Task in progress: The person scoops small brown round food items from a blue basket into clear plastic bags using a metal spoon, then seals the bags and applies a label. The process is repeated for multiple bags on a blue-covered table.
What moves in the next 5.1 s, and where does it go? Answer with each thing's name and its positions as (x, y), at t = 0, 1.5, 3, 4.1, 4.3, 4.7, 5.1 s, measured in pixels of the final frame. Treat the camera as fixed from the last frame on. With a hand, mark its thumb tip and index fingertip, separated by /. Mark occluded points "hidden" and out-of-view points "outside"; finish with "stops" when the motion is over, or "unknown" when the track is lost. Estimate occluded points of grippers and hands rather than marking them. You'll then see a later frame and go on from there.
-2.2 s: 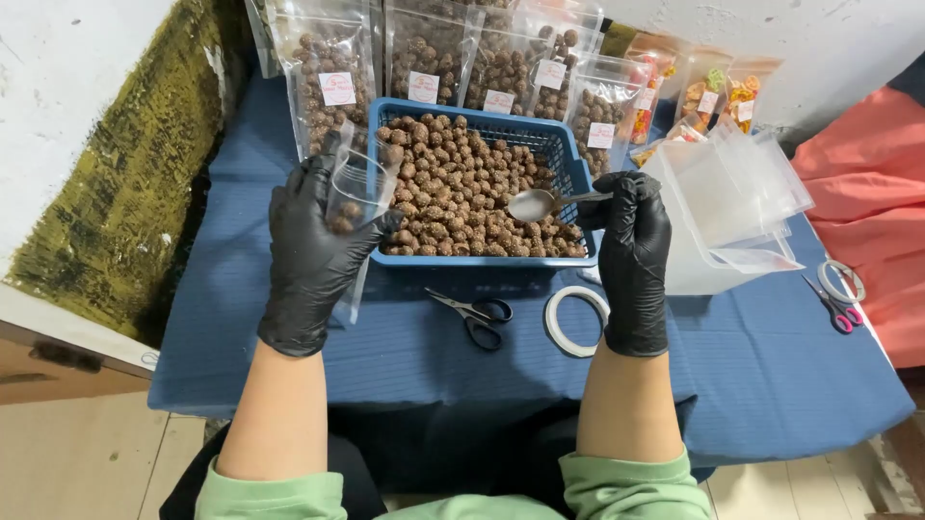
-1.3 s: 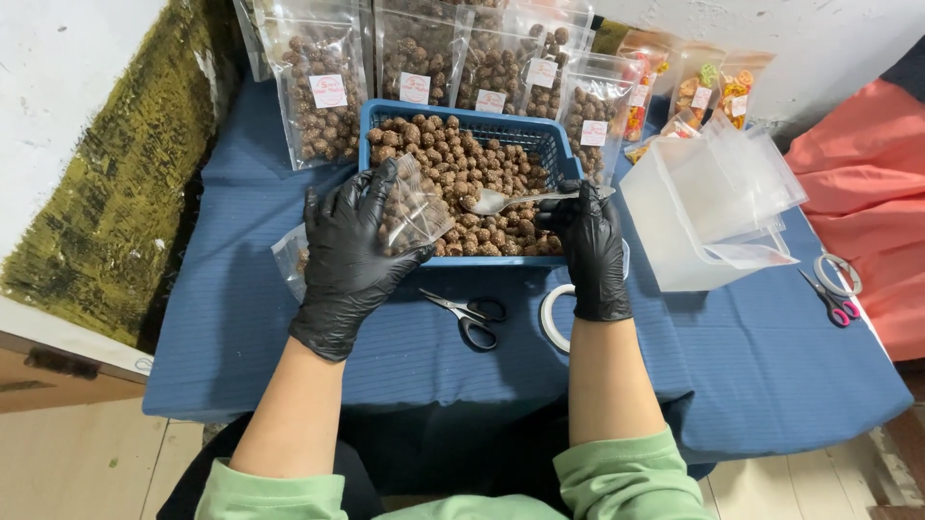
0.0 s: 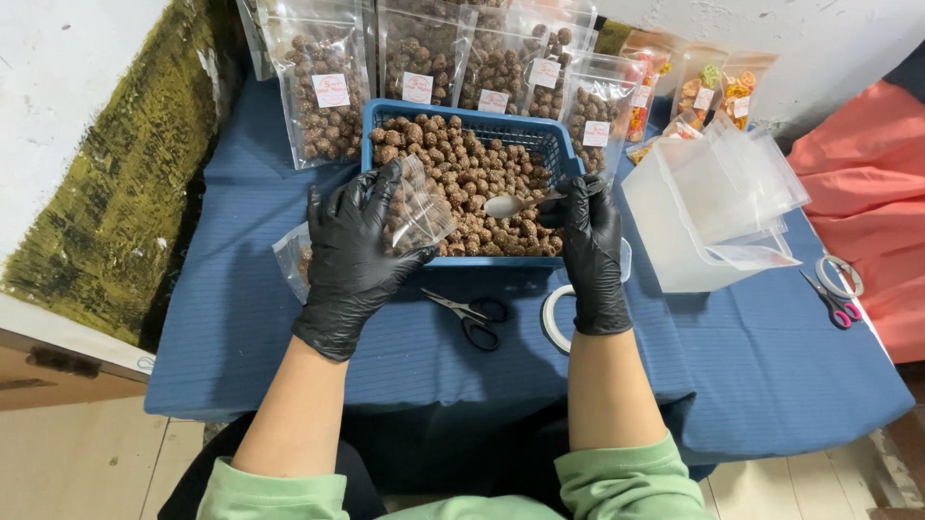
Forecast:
metal spoon: (535, 201) (526, 183) (544, 180) (551, 182) (572, 183) (540, 187) (547, 181)
right hand: (577, 177)/(558, 188) (607, 191)/(588, 174) (606, 182)/(579, 171) (615, 183)/(592, 168) (613, 174)/(592, 171) (588, 183)/(568, 177) (610, 187)/(578, 177)

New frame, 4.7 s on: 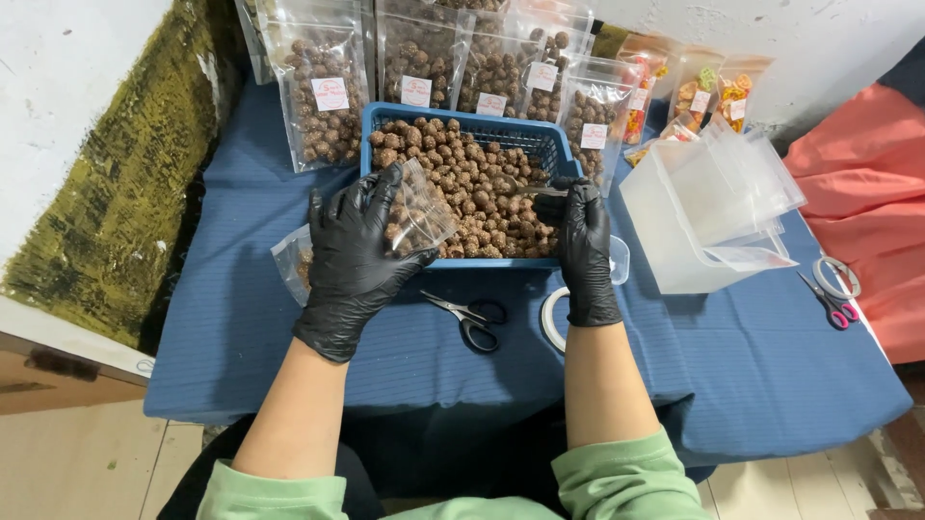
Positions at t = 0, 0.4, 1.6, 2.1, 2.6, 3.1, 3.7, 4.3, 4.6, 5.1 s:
metal spoon: (538, 189) (544, 184) (539, 190) (541, 218) (551, 228) stops
clear unlabeled zip bag of brown balls: (370, 235) (369, 236) (370, 236) (381, 208) (396, 230) (380, 258) (507, 182) (492, 166) (487, 157) (458, 186)
left hand: (438, 250)/(396, 164) (439, 250)/(396, 165) (432, 252)/(395, 165) (418, 214)/(341, 141) (455, 250)/(328, 161) (357, 243)/(209, 149) (478, 280)/(452, 208) (484, 270)/(460, 226) (459, 263)/(444, 231) (447, 246)/(430, 223)
right hand: (586, 185)/(565, 179) (607, 189)/(576, 179) (576, 192)/(571, 185) (566, 243)/(565, 230) (416, 283)/(426, 252) (443, 266)/(432, 252) (566, 209)/(567, 193) (470, 269)/(486, 226) (479, 255)/(492, 236) (466, 264)/(489, 259)

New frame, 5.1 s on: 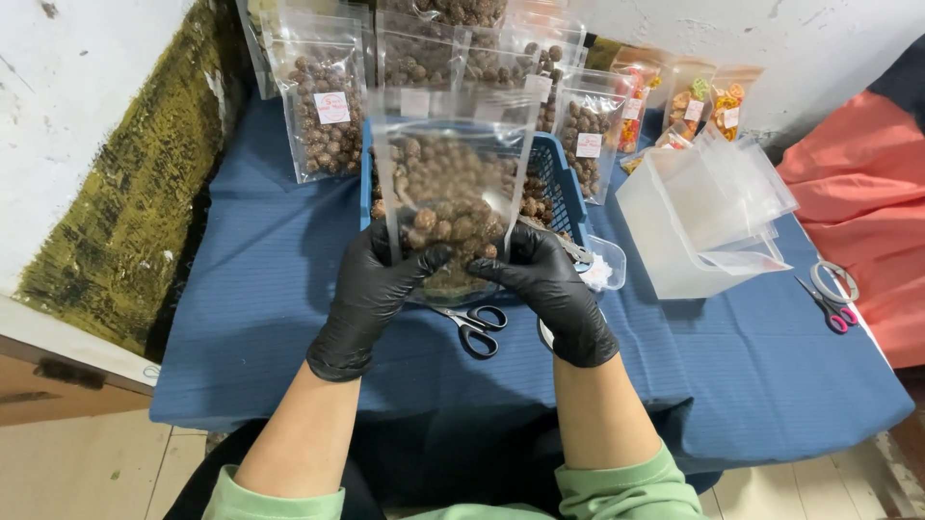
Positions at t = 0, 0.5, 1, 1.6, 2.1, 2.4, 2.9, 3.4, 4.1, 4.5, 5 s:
metal spoon: (543, 228) (543, 228) (543, 228) (543, 228) (543, 228) (543, 228) (543, 228) (543, 228) (533, 224) (544, 218) (552, 206)
clear unlabeled zip bag of brown balls: (452, 194) (465, 196) (495, 172) (479, 170) (457, 206) (460, 212) (405, 240) (387, 241) (374, 259) stops
left hand: (443, 252)/(427, 230) (458, 256)/(439, 226) (432, 242)/(438, 250) (440, 243)/(427, 232) (435, 245)/(424, 223) (441, 250)/(428, 227) (399, 236)/(347, 172) (449, 234)/(352, 167) (464, 280)/(415, 180) (451, 271)/(395, 178) (455, 275)/(407, 174)
right hand: (461, 269)/(483, 264) (464, 250)/(473, 230) (502, 226)/(505, 211) (456, 275)/(476, 260) (442, 265)/(466, 253) (473, 247)/(481, 231) (425, 268)/(426, 252) (406, 290)/(409, 282) (549, 235)/(550, 224) (553, 229)/(557, 212) (599, 195)/(576, 196)

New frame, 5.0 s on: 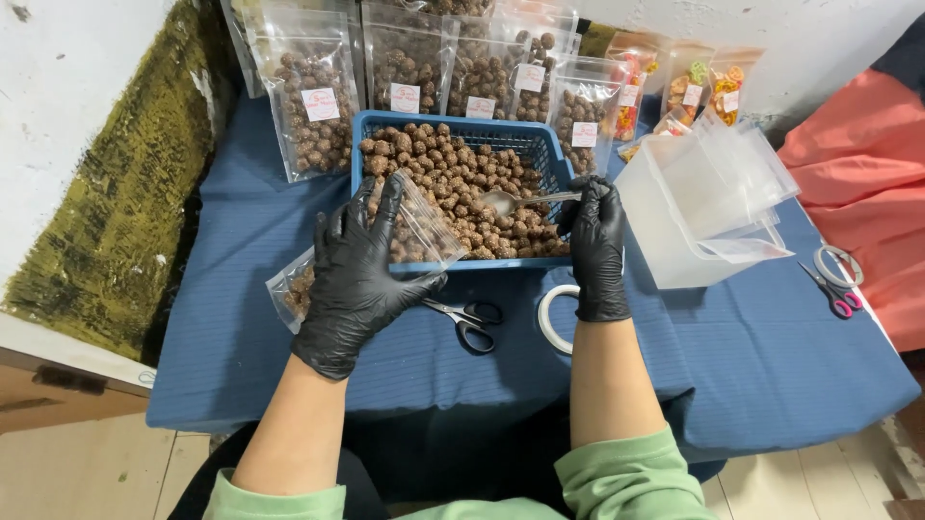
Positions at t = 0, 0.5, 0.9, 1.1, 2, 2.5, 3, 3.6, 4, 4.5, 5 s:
metal spoon: (541, 199) (528, 197) (525, 196) (516, 203) (523, 205) (532, 195) (510, 207) (543, 190) (527, 191) (526, 199) (535, 187)
right hand: (593, 186)/(570, 187) (594, 191)/(569, 190) (601, 175)/(582, 179) (593, 181)/(572, 183) (578, 185)/(558, 190) (587, 184)/(573, 184) (563, 198)/(560, 176) (600, 177)/(581, 176) (578, 184)/(556, 185) (584, 192)/(557, 188) (590, 178)/(575, 178)

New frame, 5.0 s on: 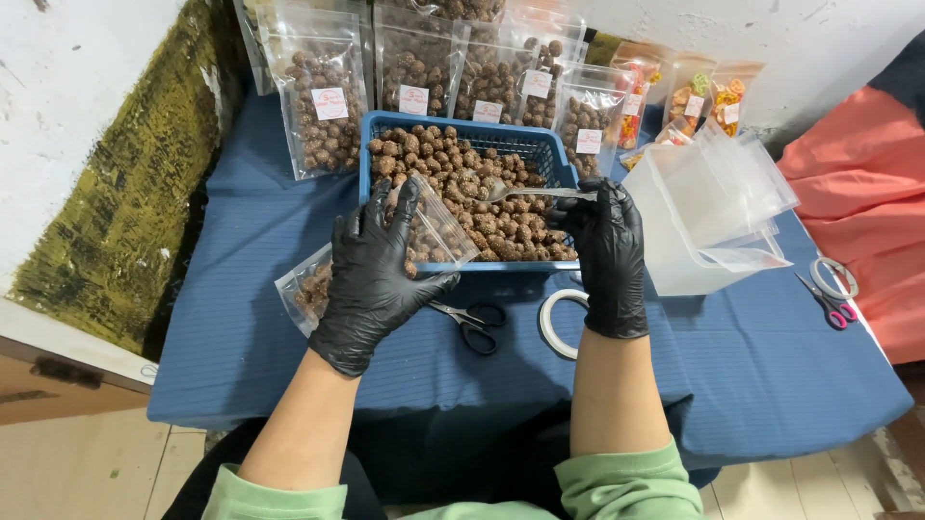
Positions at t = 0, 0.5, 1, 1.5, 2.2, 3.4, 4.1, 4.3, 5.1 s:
metal spoon: (543, 191) (519, 212) (529, 196) (536, 222) (535, 233) stops
clear unlabeled zip bag of brown balls: (376, 257) (376, 257) (375, 257) (395, 233) (455, 212) (454, 198) (453, 216) (451, 214) (450, 239)
left hand: (459, 275)/(410, 178) (458, 273)/(411, 178) (459, 270)/(409, 175) (454, 256)/(347, 151) (430, 248)/(376, 160) (448, 261)/(426, 235) (447, 258)/(424, 260) (458, 260)/(427, 263) (455, 247)/(436, 251)
right hand: (597, 183)/(582, 182) (586, 193)/(561, 193) (594, 186)/(579, 186) (578, 243)/(572, 231) (470, 249)/(466, 234) (455, 268)/(471, 251) (444, 275)/(462, 248) (454, 268)/(470, 249) (450, 264)/(477, 250)

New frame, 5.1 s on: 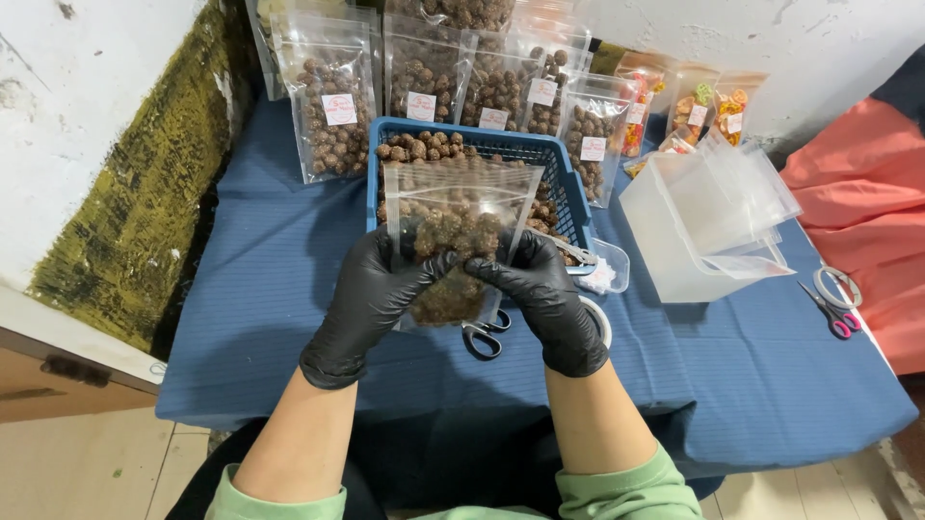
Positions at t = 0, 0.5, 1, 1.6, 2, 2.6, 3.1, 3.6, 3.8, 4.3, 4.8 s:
clear unlabeled zip bag of brown balls: (455, 243) (438, 249) (426, 266) (437, 275) (436, 273) (464, 254) (455, 263) (444, 258) (416, 257) (401, 275) (401, 271)
left hand: (461, 250)/(441, 254) (436, 227)/(424, 204) (435, 235)/(428, 219) (441, 247)/(438, 229) (445, 241)/(439, 225) (455, 257)/(428, 278) (459, 238)/(454, 238) (449, 243)/(432, 226) (466, 247)/(397, 166) (484, 296)/(416, 181) (481, 283)/(432, 188)
right hand: (455, 267)/(481, 254) (461, 265)/(462, 245) (462, 258)/(462, 239) (461, 248)/(457, 236) (453, 265)/(458, 242) (496, 225)/(498, 220) (465, 249)/(474, 231) (456, 266)/(459, 248) (429, 267)/(436, 254) (421, 315)/(412, 238) (497, 241)/(486, 206)

